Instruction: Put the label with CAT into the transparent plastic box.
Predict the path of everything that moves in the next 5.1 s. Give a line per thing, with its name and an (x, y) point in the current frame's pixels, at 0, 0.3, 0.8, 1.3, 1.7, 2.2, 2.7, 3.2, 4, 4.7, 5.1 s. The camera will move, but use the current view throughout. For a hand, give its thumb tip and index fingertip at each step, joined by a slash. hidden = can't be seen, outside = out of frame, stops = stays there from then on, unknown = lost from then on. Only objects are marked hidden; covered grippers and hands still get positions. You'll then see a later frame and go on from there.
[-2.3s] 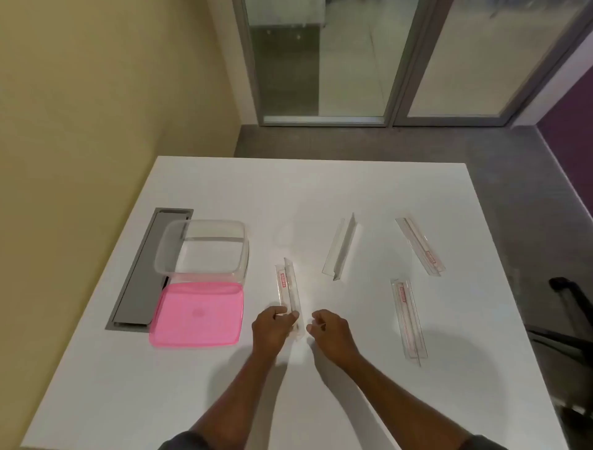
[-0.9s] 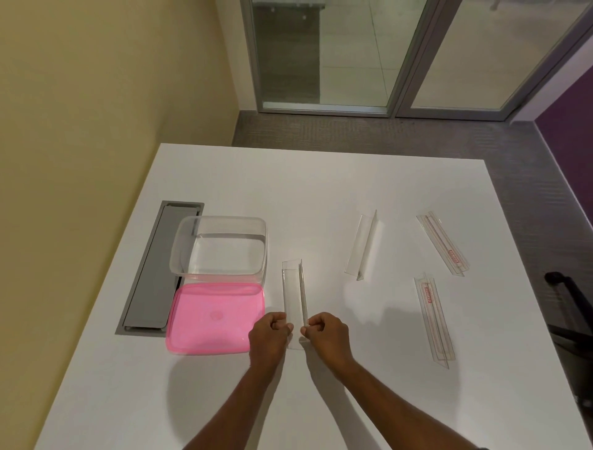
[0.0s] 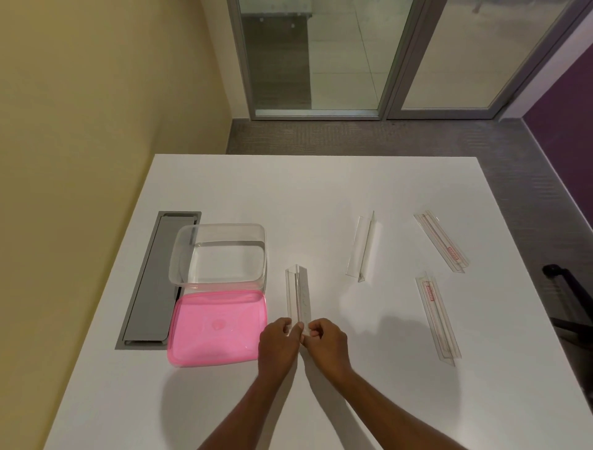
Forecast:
clear acrylic label holder with handwritten card: (298, 304) (303, 304) (313, 302) (331, 320) (330, 319) (331, 316) (260, 264) (214, 244) (221, 251) (229, 253) (229, 253)
left hand: (300, 323)/(295, 325) (313, 334)/(298, 316) (293, 330)/(299, 309) (300, 329)/(314, 312) (300, 330)/(309, 309) (287, 318)/(305, 298) (207, 264)/(236, 243) (181, 249)/(195, 237) (191, 255)/(202, 245) (220, 231)/(221, 222) (292, 268)/(297, 266)
right hand: (308, 331)/(311, 332) (334, 333)/(334, 325) (354, 314)/(352, 301) (358, 325)/(350, 309) (355, 314)/(354, 314) (364, 317)/(353, 301) (303, 267)/(286, 248) (251, 242)/(242, 233) (257, 251)/(248, 249) (245, 236)/(245, 231) (322, 263)/(321, 254)

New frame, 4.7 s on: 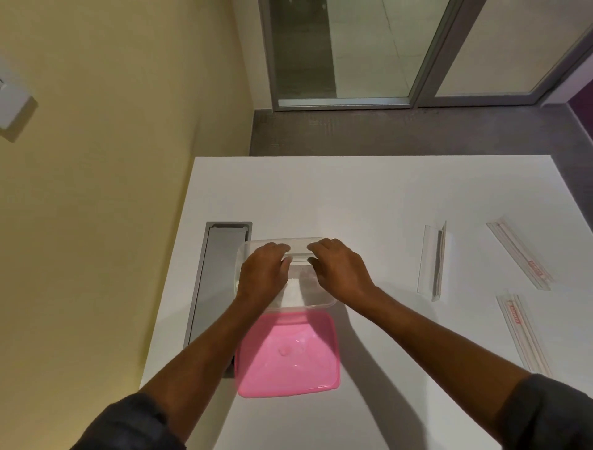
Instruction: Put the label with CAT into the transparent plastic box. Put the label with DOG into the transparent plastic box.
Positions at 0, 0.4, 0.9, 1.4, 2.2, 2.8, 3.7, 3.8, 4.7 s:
clear acrylic DOG label: (524, 336) (524, 336) (524, 336) (516, 341) (531, 340) (537, 337) (533, 335) (531, 337) (510, 343)
left hand: (288, 253)/(287, 242) (373, 296)/(377, 292) (509, 347)/(513, 348) (541, 348)/(539, 346) (567, 349)/(548, 343) (590, 349)/(559, 340) (541, 314)/(563, 305) (537, 315)/(556, 307) (493, 327)/(500, 315)
right hand: (316, 258)/(314, 252) (409, 291)/(404, 279) (552, 342)/(548, 333) (549, 354)/(543, 351) (582, 355)/(573, 346) (587, 356)/(573, 346) (563, 380)/(580, 358) (567, 382)/(581, 357) (572, 376)/(561, 345)

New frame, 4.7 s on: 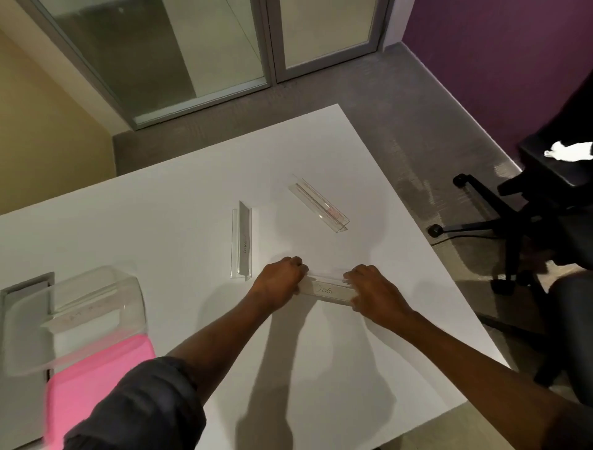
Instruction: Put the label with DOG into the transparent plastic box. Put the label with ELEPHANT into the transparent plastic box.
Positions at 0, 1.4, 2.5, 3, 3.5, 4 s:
clear acrylic DOG label: (327, 289) (69, 300) (93, 309) (89, 313) stops
left hand: (289, 286)/(297, 272) (9, 323)/(26, 298) (52, 319)/(54, 303) (92, 282)/(99, 279) (213, 264)/(216, 268) (235, 264)/(237, 260)
right hand: (355, 304)/(347, 279) (91, 295)/(77, 281) (105, 298)/(95, 293) (140, 287)/(145, 271) (246, 258)/(245, 253) (246, 263)/(251, 263)

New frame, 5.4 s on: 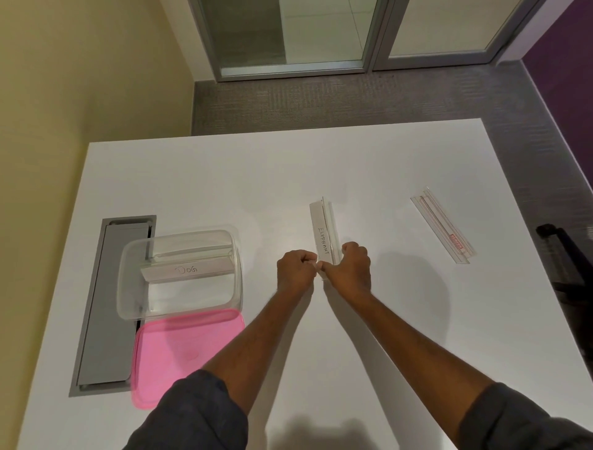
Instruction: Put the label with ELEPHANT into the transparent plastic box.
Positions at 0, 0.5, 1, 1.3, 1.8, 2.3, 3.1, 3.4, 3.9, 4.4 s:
clear acrylic ELEPHANT label: (325, 237) (323, 241) (331, 257) (332, 259) (327, 255) (245, 260) (187, 290) (191, 295) stops
left hand: (308, 267)/(316, 264) (298, 236)/(298, 211) (301, 248)/(311, 240) (298, 255)/(309, 245) (284, 253)/(290, 245) (191, 268)/(203, 251) (137, 297)/(158, 279) (147, 305)/(157, 292) (153, 303)/(165, 284) (183, 262)/(184, 263)
right hand: (318, 265)/(343, 252) (339, 278)/(344, 256) (362, 272)/(349, 253) (363, 270)/(350, 254) (365, 266)/(345, 241) (291, 268)/(263, 243) (227, 290)/(216, 281) (225, 288)/(217, 284) (223, 284)/(216, 280) (216, 270)/(209, 264)

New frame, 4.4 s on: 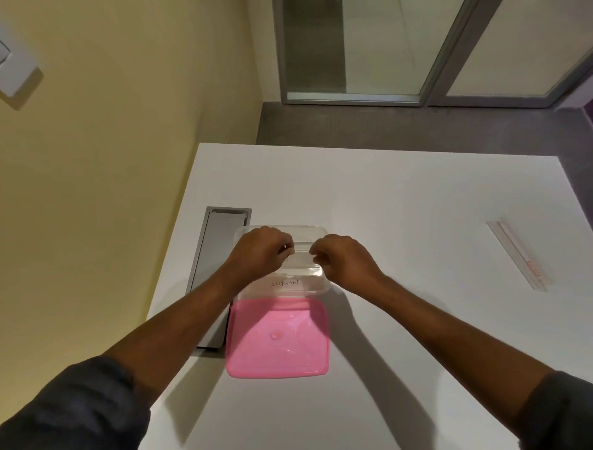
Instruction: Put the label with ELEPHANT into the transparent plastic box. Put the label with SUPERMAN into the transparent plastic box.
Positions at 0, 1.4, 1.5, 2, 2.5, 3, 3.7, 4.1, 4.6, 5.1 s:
clear acrylic SUPERMAN label: (518, 254) (519, 250) (521, 251) (526, 258) (537, 252) (532, 249) (524, 247) (514, 247) (485, 248) (392, 244)
left hand: (296, 247)/(294, 248) (530, 265)/(538, 252) (528, 261)/(539, 246) (522, 249)/(541, 237) (518, 244)/(543, 229) (510, 242)/(535, 228) (510, 246)/(523, 230) (489, 243)/(497, 227) (450, 243)/(459, 225) (346, 245)/(366, 227)
right hand: (324, 258)/(317, 252) (559, 277)/(557, 274) (559, 277)/(556, 275) (575, 274)/(568, 273) (566, 266)/(571, 250) (566, 266)/(564, 244) (563, 262)/(558, 244) (557, 268)/(554, 248) (527, 263)/(517, 241) (439, 257)/(425, 226)

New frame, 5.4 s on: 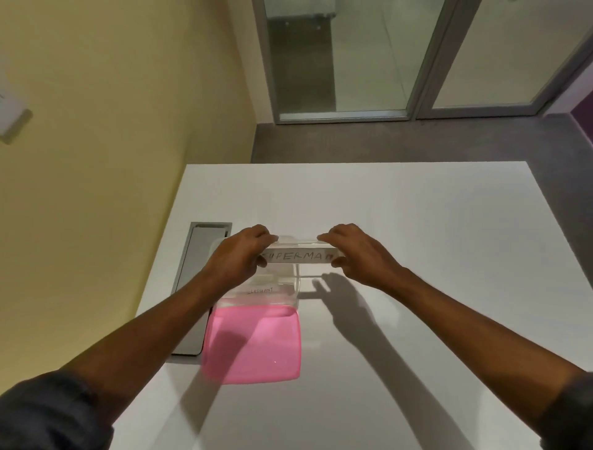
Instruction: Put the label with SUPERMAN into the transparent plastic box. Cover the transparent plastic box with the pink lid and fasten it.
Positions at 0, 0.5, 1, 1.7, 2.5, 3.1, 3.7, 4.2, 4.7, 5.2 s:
clear acrylic SUPERMAN label: (297, 253) (248, 270) (248, 282) (250, 288) (250, 291) (250, 291) (250, 291) hidden hidden hidden
pink plastic lid: (253, 343) (253, 343) (253, 343) (253, 343) (253, 343) (248, 348) (244, 331) (243, 287) (251, 266) (256, 268)
left hand: (251, 258)/(270, 237) (209, 271)/(227, 253) (220, 281)/(228, 272) (230, 278)/(234, 266) (185, 352)/(196, 356) (188, 353)/(198, 344) (177, 340)/(177, 323) (185, 281)/(179, 275) (203, 256)/(203, 252) (205, 250)/(206, 245)
right hand: (340, 261)/(321, 237) (286, 272)/(275, 257) (285, 279)/(278, 273) (281, 281)/(276, 272) (299, 343)/(298, 345) (308, 343)/(295, 335) (307, 336)/(299, 323) (298, 282)/(296, 277) (295, 258)/(297, 256) (299, 262)/(299, 262)

